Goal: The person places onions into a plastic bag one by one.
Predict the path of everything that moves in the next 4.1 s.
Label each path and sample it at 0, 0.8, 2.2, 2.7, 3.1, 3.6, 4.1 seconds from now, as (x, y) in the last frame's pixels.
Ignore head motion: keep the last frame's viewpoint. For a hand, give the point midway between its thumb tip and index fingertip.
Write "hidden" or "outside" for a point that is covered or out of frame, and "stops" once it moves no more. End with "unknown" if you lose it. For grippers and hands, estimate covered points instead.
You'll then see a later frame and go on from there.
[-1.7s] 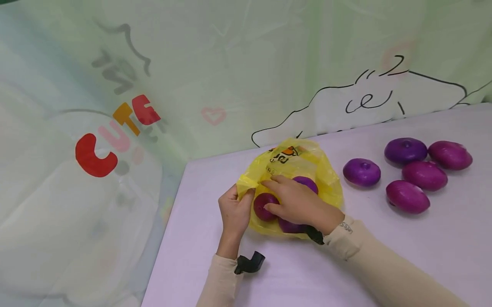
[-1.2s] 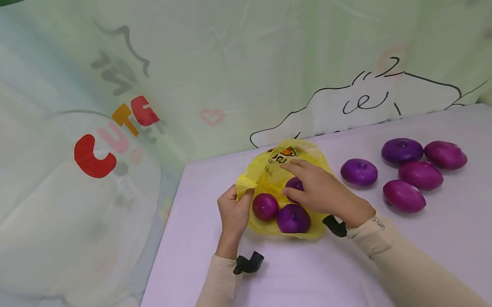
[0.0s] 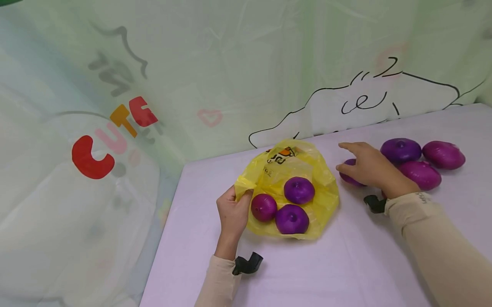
small violet onion: (351, 172) (347, 170) (339, 155) (328, 153) (321, 154) (314, 155) (308, 157)
right hand: (350, 156) (352, 169) (341, 154) (330, 151) (323, 151) (316, 153) (311, 156)

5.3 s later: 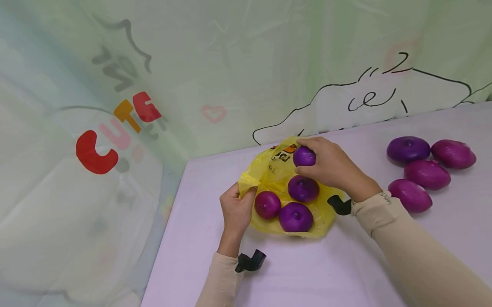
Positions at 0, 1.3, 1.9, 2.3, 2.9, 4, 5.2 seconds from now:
right hand: (307, 156) (306, 158) (309, 158) (310, 159) (311, 160) (396, 172) (403, 191)

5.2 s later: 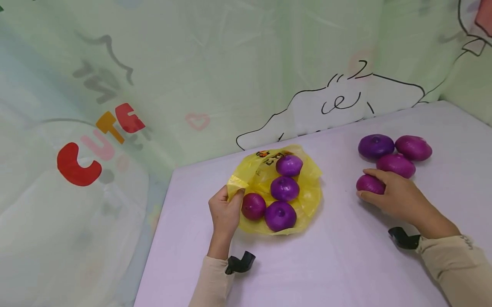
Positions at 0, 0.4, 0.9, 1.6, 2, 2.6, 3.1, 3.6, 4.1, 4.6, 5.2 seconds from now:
magenta onion: (371, 185) (370, 183) (365, 177) (357, 169) (351, 165) (344, 161) (338, 159) (331, 158) (324, 157) (316, 158) (305, 158)
right hand: (373, 183) (371, 181) (365, 175) (357, 166) (351, 162) (344, 158) (337, 157) (330, 155) (325, 155) (317, 155) (305, 155)

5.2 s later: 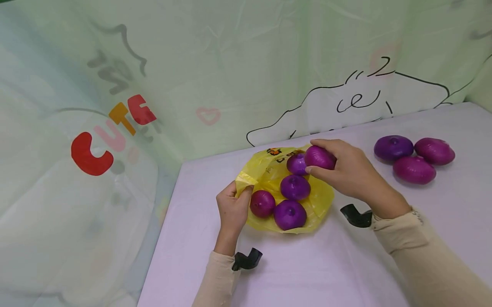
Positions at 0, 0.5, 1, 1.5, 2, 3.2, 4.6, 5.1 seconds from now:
magenta onion: (321, 159) (310, 161) (301, 165) (293, 169) (284, 175) (271, 177) (273, 181) (273, 181)
right hand: (320, 155) (311, 158) (303, 163) (295, 167) (287, 173) (275, 179) (311, 168) (367, 153)

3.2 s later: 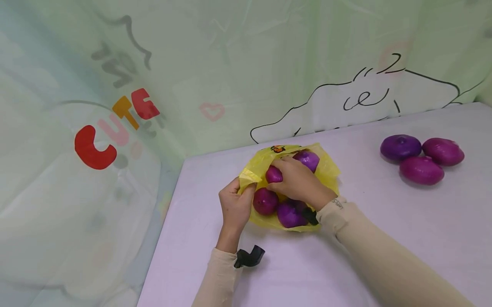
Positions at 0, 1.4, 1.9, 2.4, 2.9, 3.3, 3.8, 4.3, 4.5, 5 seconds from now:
magenta onion: (421, 170) (421, 170) (421, 170) (421, 170) (421, 170) (428, 167) (425, 165) (424, 160) (423, 159) (419, 157)
right hand: (280, 177) (317, 167) (375, 152) (414, 150) (421, 160) (422, 165) (417, 163) (412, 158) (411, 156) (404, 156)

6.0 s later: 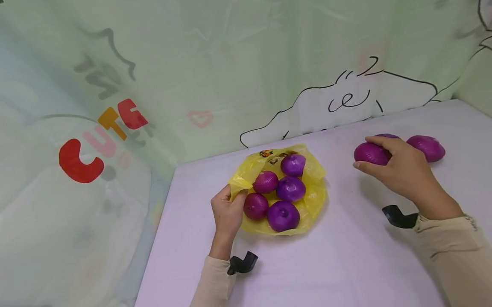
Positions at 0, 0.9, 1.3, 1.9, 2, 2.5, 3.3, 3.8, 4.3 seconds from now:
magenta onion: (371, 154) (348, 152) (337, 152) (322, 154) (319, 154) (306, 155) (287, 161) (280, 162) (274, 163)
right hand: (371, 151) (347, 149) (337, 149) (322, 152) (320, 152) (307, 153) (291, 160) (286, 162) (281, 161)

